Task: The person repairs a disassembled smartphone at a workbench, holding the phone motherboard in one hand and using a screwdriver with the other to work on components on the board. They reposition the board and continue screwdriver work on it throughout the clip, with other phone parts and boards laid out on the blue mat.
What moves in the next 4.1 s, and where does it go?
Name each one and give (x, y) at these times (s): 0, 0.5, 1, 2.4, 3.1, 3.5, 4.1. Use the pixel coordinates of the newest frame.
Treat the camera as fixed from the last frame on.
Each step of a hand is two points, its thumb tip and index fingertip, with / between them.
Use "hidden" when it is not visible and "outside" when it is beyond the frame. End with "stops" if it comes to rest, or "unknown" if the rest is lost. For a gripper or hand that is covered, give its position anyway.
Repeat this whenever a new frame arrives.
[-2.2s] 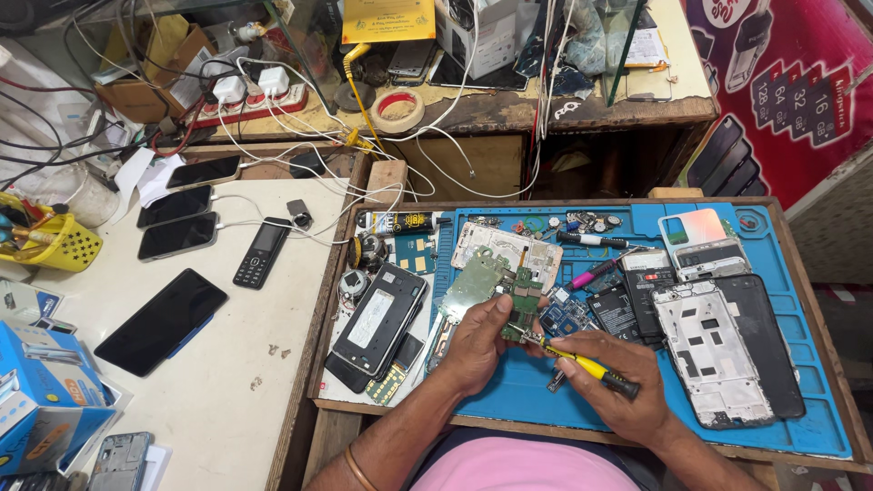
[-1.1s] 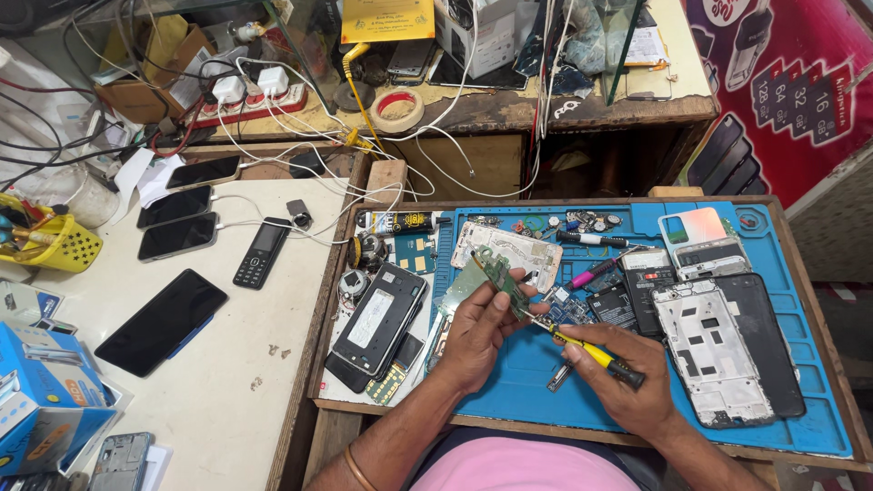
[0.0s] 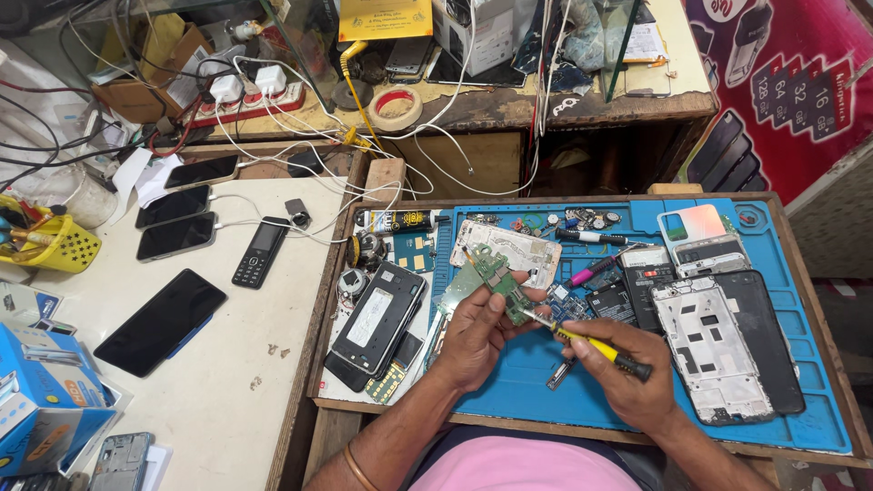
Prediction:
yellow and black screwdriver: (600, 349) (597, 349) (594, 354) (617, 334) (611, 334) stops
left hand: (495, 296)/(523, 277) (486, 289)/(519, 271) (490, 287)/(519, 270) (487, 289)/(534, 291) (516, 301)/(517, 266) (526, 314)/(521, 276) (526, 315)/(517, 278)
right hand: (580, 346)/(568, 327) (576, 347)/(565, 325) (575, 352)/(563, 330) (595, 329)/(583, 312) (588, 332)/(577, 312) stops

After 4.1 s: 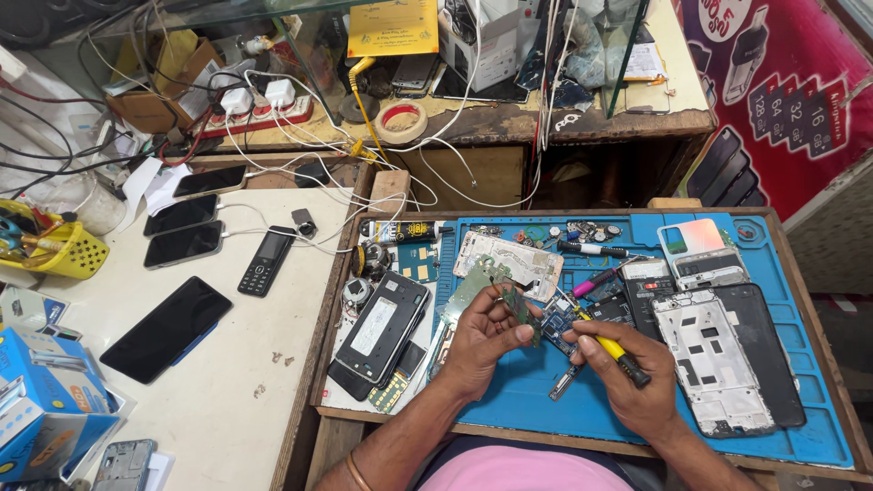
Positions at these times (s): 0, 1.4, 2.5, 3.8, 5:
yellow and black screwdriver: (611, 348) (617, 341) (574, 321) (557, 333) (594, 339)
small green circuit board: (516, 301) (494, 294) (448, 267) (539, 312) (539, 312)
dark blue L-shaped motherboard: (559, 323) (559, 323) (559, 323) (538, 333) (561, 340)
left hand: (530, 331)/(521, 294) (475, 283)/(517, 276) (437, 251)/(429, 222) (504, 327)/(511, 310) (617, 295)/(599, 274)
right hand: (588, 346)/(578, 325) (602, 340)/(588, 311) (546, 353)/(560, 301) (527, 374)/(541, 306) (556, 382)/(575, 311)

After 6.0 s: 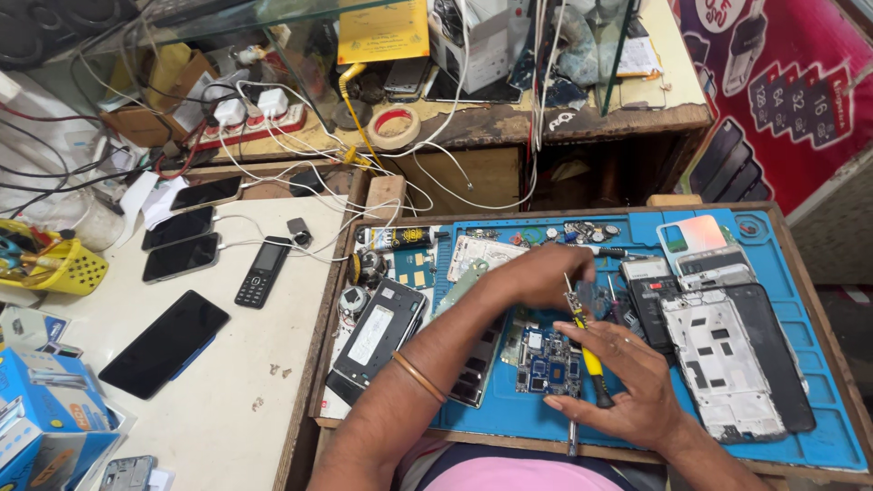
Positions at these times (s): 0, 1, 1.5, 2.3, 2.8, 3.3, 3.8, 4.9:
yellow and black screwdriver: (591, 357) (585, 338) (612, 332) (588, 352) (629, 316) (617, 313) (638, 363) (613, 365)
dark blue L-shaped motherboard: (550, 364) (555, 341) (556, 355) stops
teal rectangular circuit board: (589, 297) (530, 245) (555, 341) (545, 359) (569, 333) (563, 341) (540, 303) (543, 307)
left hand: (582, 315)/(586, 278) (501, 240)/(499, 225) (528, 325)/(529, 305) (543, 401)/(558, 314) (543, 351)/(541, 304) (553, 373)/(554, 313) (537, 336)/(522, 282) (543, 339)/(530, 288)
right hand: (552, 405)/(565, 328) (548, 379)/(573, 310) (585, 362)/(584, 340) (551, 405)/(565, 363) (605, 337)/(604, 322) (598, 334)/(598, 313) (624, 368)/(610, 343) (595, 364)/(589, 340)

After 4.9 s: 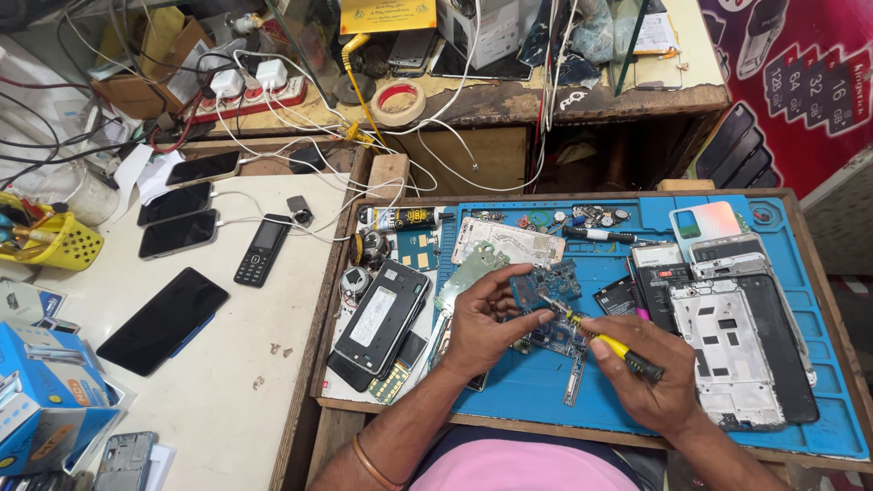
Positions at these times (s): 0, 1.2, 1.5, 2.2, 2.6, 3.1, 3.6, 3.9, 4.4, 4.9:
yellow and black screwdriver: (614, 346) (615, 343) (619, 340) (617, 341) (626, 313) (610, 309) (618, 310) (618, 310) (629, 299) (632, 346)
teal rectangular circuit board: (546, 288) (536, 284) (527, 284) (533, 287) (528, 288) (558, 312) (565, 312) stops
left hand: (545, 320)/(533, 269) (532, 303)/(519, 263) (518, 293)/(515, 256) (520, 292)/(518, 255) (511, 289)/(517, 259) (542, 326)/(536, 284) (550, 331)/(549, 284) (551, 334)/(548, 288) (552, 326)/(539, 282) (562, 340)/(545, 284)
right hand: (596, 345)/(591, 321) (599, 343)/(592, 320) (603, 338)/(596, 317) (603, 340)/(594, 318) (610, 323)/(600, 298) (583, 351)/(593, 297) (589, 344)/(599, 295) (592, 344)/(600, 295) (597, 331)/(613, 284) (611, 341)/(599, 319)

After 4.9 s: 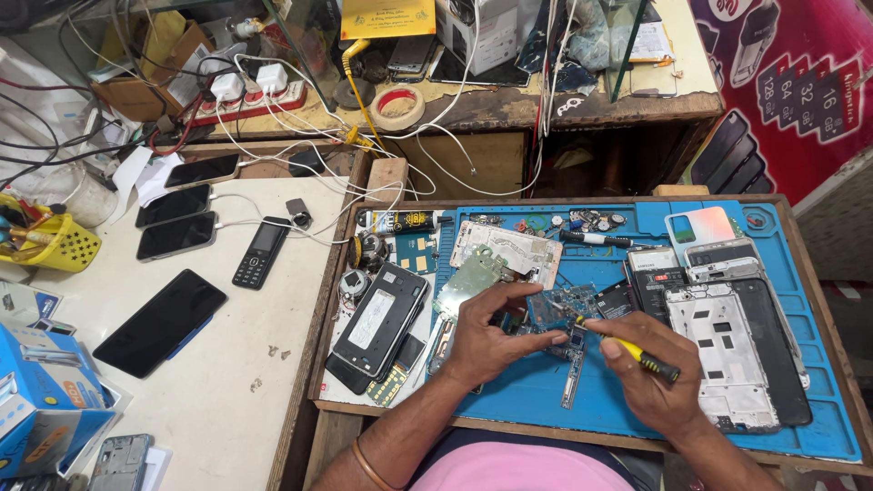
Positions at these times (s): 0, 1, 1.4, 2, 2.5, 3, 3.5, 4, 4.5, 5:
yellow and black screwdriver: (628, 349) (640, 330) (637, 331) (656, 306) (642, 314) (631, 317) (628, 324) (623, 315) (641, 311) (674, 324)
teal rectangular circuit board: (562, 308) (548, 294) (550, 294) (526, 273) (561, 310) (559, 313) (564, 322) (559, 316) (568, 311) (600, 322)
left hand: (558, 343)/(542, 287) (549, 324)/(527, 277) (549, 325)/(528, 278) (522, 301)/(501, 257) (546, 333)/(538, 282) (544, 332)/(538, 285) (553, 337)/(541, 291) (556, 345)/(538, 296) (551, 348)/(550, 278) (564, 212)/(546, 206)
right hand: (607, 344)/(595, 322) (622, 319)/(606, 307) (618, 325)/(601, 312) (656, 313)/(636, 294) (608, 330)/(618, 291) (585, 353)/(605, 293) (589, 354)/(604, 303) (585, 350)/(598, 298) (602, 346)/(616, 296) (627, 360)/(648, 307)

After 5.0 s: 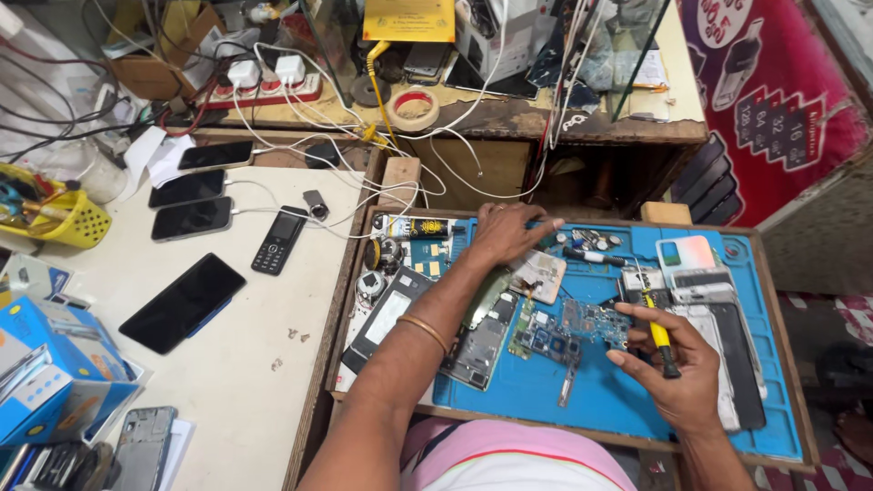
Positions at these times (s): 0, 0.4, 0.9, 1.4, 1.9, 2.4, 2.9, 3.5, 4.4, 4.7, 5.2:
yellow and black screwdriver: (657, 329) (616, 339) (615, 326) (600, 323) (619, 347) (587, 355) (585, 348) (592, 353) (614, 338) (610, 340) (622, 335)
teal rectangular circuit board: (595, 323) (558, 333) (560, 313) (547, 324) (514, 294) (521, 306) (537, 308) (537, 314) (533, 307) (531, 306) (519, 294)
left hand: (568, 225)/(550, 216) (566, 244)/(546, 222) (523, 280)/(524, 262) (537, 351)/(531, 297) (513, 316)/(497, 280) (520, 325)/(510, 289) (529, 334)/(518, 292) (538, 338)/(525, 297) (527, 332)/(516, 290) (525, 328)/(514, 287) (516, 317)/(502, 279)
right hand: (616, 357)/(637, 313) (575, 364)/(595, 320) (572, 346)/(595, 305) (565, 352)/(578, 305) (608, 345)/(594, 326) (573, 354)/(575, 330) (572, 348)/(571, 325) (574, 350)/(570, 331) (603, 333)/(590, 319) (597, 336)/(586, 319) (610, 328)/(600, 313)

